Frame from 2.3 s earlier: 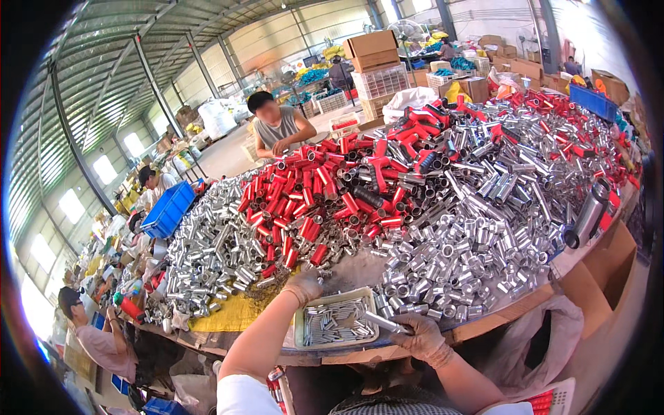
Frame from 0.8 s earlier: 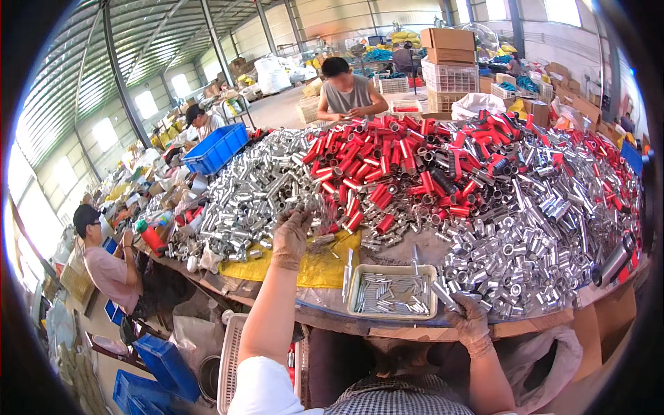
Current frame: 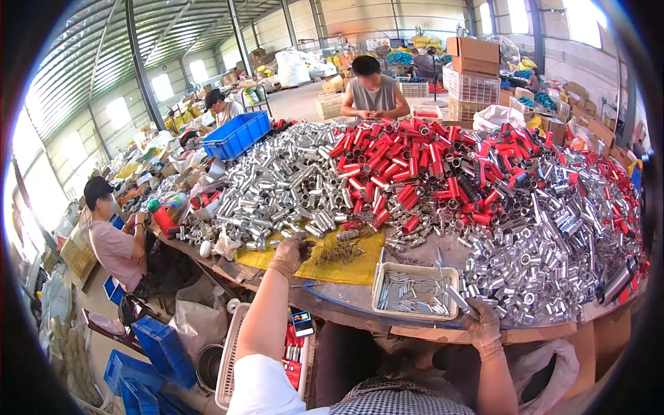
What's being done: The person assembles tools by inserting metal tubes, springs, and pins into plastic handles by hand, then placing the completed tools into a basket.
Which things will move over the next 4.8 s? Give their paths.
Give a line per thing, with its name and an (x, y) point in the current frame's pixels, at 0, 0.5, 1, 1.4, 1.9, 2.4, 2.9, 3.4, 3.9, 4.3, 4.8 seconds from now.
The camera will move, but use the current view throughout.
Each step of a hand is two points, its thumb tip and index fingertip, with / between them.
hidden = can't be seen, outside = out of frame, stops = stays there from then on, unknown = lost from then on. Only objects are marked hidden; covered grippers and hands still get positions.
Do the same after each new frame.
long silver metal tube: (462, 302) (463, 297) (451, 296) (401, 264) (392, 251) (390, 249) (390, 248) (381, 256) (385, 257) (395, 265) (416, 270)
left hand: (302, 236)/(307, 236) (329, 250)/(326, 233) (340, 248)/(341, 231) (380, 283)/(383, 264) (380, 285)/(378, 277) (375, 299)/(366, 280) (365, 286)/(380, 297) (363, 294)/(349, 293) (361, 301)/(369, 295) (368, 299)/(359, 283) (367, 301)/(372, 294)
right hand: (462, 318)/(468, 303) (467, 312)/(464, 302) (451, 313)/(446, 307) (402, 275)/(397, 279) (387, 266)/(384, 266) (384, 266)/(378, 265) (390, 258)/(382, 262) (373, 278)/(374, 259) (375, 285)/(374, 268) (381, 286)/(385, 269) (407, 293)/(405, 289)

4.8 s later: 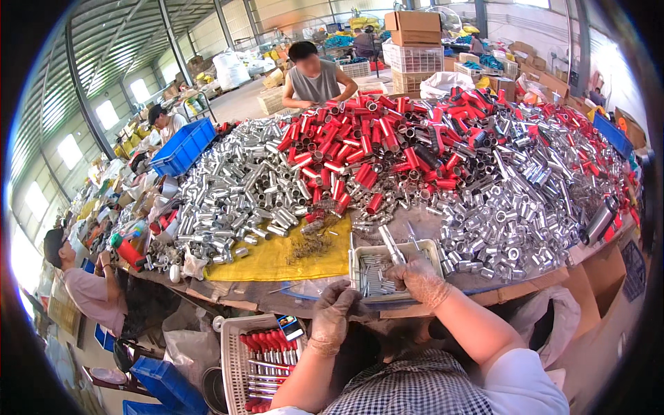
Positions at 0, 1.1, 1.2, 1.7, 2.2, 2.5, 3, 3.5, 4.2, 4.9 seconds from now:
long silver metal tube: (393, 249) (429, 305) (433, 302) (459, 292) (447, 292) (447, 285) (451, 284) (424, 329) (417, 344) (455, 318)
short silver metal sleeve: hidden hidden hidden hidden hidden (515, 190) (429, 232) (401, 326) (405, 343) (446, 314)
left hand: (350, 291)/(353, 283) (405, 317)/(408, 300) (421, 317)/(428, 295) (455, 301)/(461, 281) (522, 198)/(521, 182) (500, 184)/(503, 181) (417, 226)/(414, 232) (389, 314)/(387, 325) (410, 320)/(409, 344) (410, 276)/(418, 271)
right hand: (389, 274)/(386, 271) (443, 313)/(436, 293) (439, 316)/(433, 286) (459, 306)/(458, 277) (454, 302)/(448, 282) (457, 298)/(451, 280) (460, 297)/(454, 279) (440, 341)/(438, 314) (429, 363)/(433, 326) (461, 333)/(470, 314)

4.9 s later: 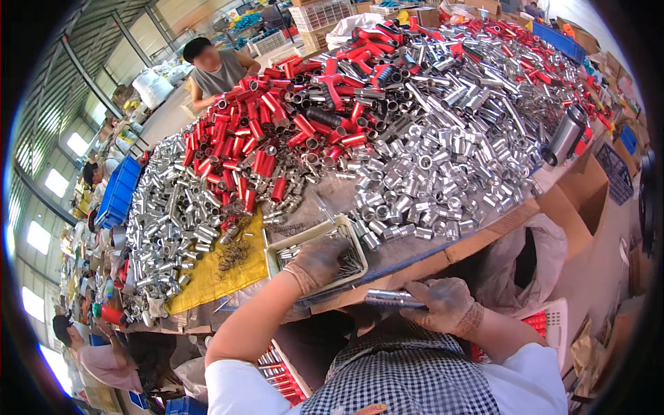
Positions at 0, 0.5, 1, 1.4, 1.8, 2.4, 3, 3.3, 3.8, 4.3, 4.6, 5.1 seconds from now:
long silver metal tube: (395, 299) (384, 315) (386, 323) (378, 327) (367, 315) (387, 289) (394, 289) (383, 302) (387, 319) (342, 339) (323, 346) (311, 356)
short silver metal sleeve: (383, 297) (376, 313) (381, 322) (368, 328) (356, 314) (365, 276) (370, 271) (359, 283) (351, 316) hidden hidden hidden
red cylindrical sleeve: hidden hidden hidden hidden hidden hidden (287, 227) (290, 262) (316, 317) (323, 309) (299, 312) (295, 317)
left hand: (339, 258)/(349, 248) (370, 321)/(368, 316) (377, 329)/(364, 318) (373, 343)/(358, 322) (361, 331)/(358, 303) (305, 182)/(281, 178) (292, 228)/(280, 209) (299, 264)/(297, 249) (324, 329)/(330, 303) (316, 326)/(329, 299) (296, 338)/(315, 312) (296, 331)/(314, 315)
right hand: (408, 314)/(413, 291) (390, 325)/(389, 296) (383, 331)/(380, 304) (389, 333)/(373, 301) (379, 326)/(365, 291) (396, 312)/(387, 290) (398, 314)/(394, 285) (387, 324)/(379, 300) (393, 337)/(379, 303) (344, 353)/(338, 338) (332, 356)/(342, 340) (301, 228)/(304, 213)

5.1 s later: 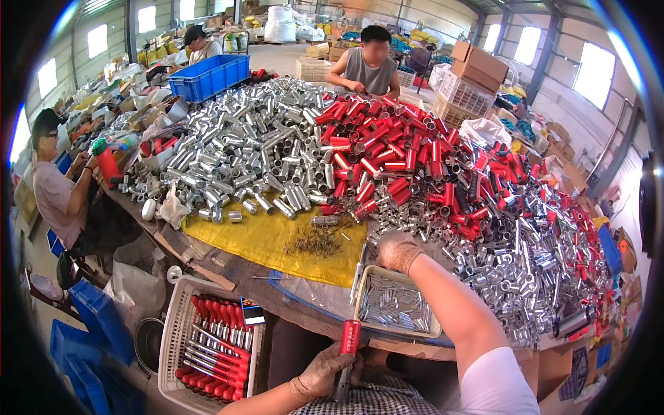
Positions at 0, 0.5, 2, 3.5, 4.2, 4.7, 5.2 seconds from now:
long silver metal tube: (342, 381) (345, 389) hidden (313, 346) (323, 347) (313, 353) (309, 360)
red cylindrical sleeve: (350, 338) (359, 347) hidden (390, 371) (390, 371) (375, 374) (373, 376)
red plastic pistol-grip handle: hidden hidden hidden (439, 389) (434, 391) (423, 394) (418, 391)
left hand: (350, 353)/(365, 345) (360, 369)/(370, 356) (381, 320)/(378, 319) (365, 369)/(365, 361) (375, 368)/(371, 361) (365, 368)/(360, 358) (364, 377)/(369, 366)
right hand: (381, 262)/(388, 251) (377, 263)/(384, 256) (459, 188)/(481, 181) (422, 396)/(411, 374) (412, 391)/(405, 380) (412, 399)/(396, 371) (404, 397)/(396, 373)

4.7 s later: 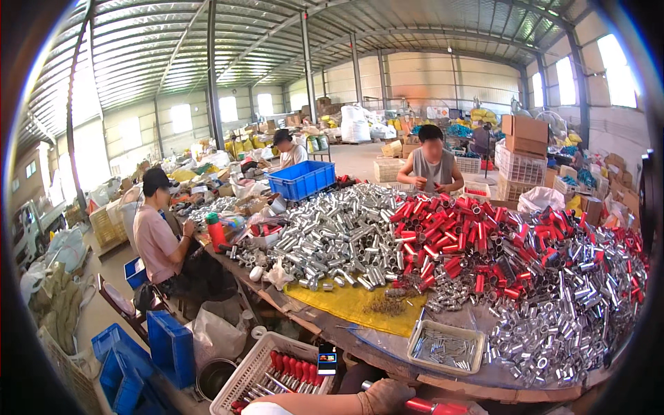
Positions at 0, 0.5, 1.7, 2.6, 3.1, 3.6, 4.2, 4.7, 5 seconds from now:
long silver metal tube: (370, 387) (366, 393) hidden (372, 392) (411, 403) (462, 411) (442, 411) outside outside
red cylindrical sleeve: (418, 405) (417, 410) outside (420, 414) outside (492, 400) (466, 404) outside outside
red plastic pistol-grip handle: (450, 410) outside outside outside outside (536, 382) (507, 388) (495, 413) outside
left hand: (411, 402)/(408, 395) (409, 411)/(416, 404) outside (407, 413)/(405, 405) outside outside/(473, 406) outside outside outside
right hand: outside/(436, 402) outside/(438, 409) outside outside outside (534, 387)/(553, 362) (510, 399)/(525, 372) outside/(487, 410) outside

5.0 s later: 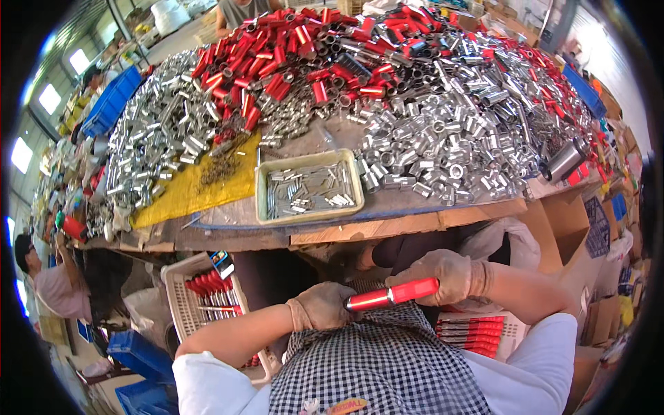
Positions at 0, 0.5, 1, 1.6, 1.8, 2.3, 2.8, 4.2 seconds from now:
long silver metal tube: (347, 304) (279, 277) (290, 262) (272, 285) hidden hidden hidden (258, 296)
red cylindrical sleeve: (368, 300) (353, 283) (357, 300) (350, 306) (345, 304) (335, 309) (337, 301) (329, 295)
red plastic pistol-grip handle: (415, 289) (402, 284) (400, 320) (385, 313) (396, 310) (380, 298) (386, 299) (372, 292)
left hand: (358, 318)/(354, 305) (336, 287)/(330, 282) (339, 281)/(334, 275) (326, 307)/(323, 296) (330, 310)/(323, 299) (326, 320)/(321, 307) (319, 309)/(316, 300) (310, 301)/(307, 295)
right hand: (415, 297)/(392, 284) (412, 294)/(392, 299) (379, 328)/(373, 331) (365, 329)/(384, 318) (365, 319)/(364, 308) (380, 303)/(360, 297) (389, 305)/(361, 286) (371, 304)/(353, 297)

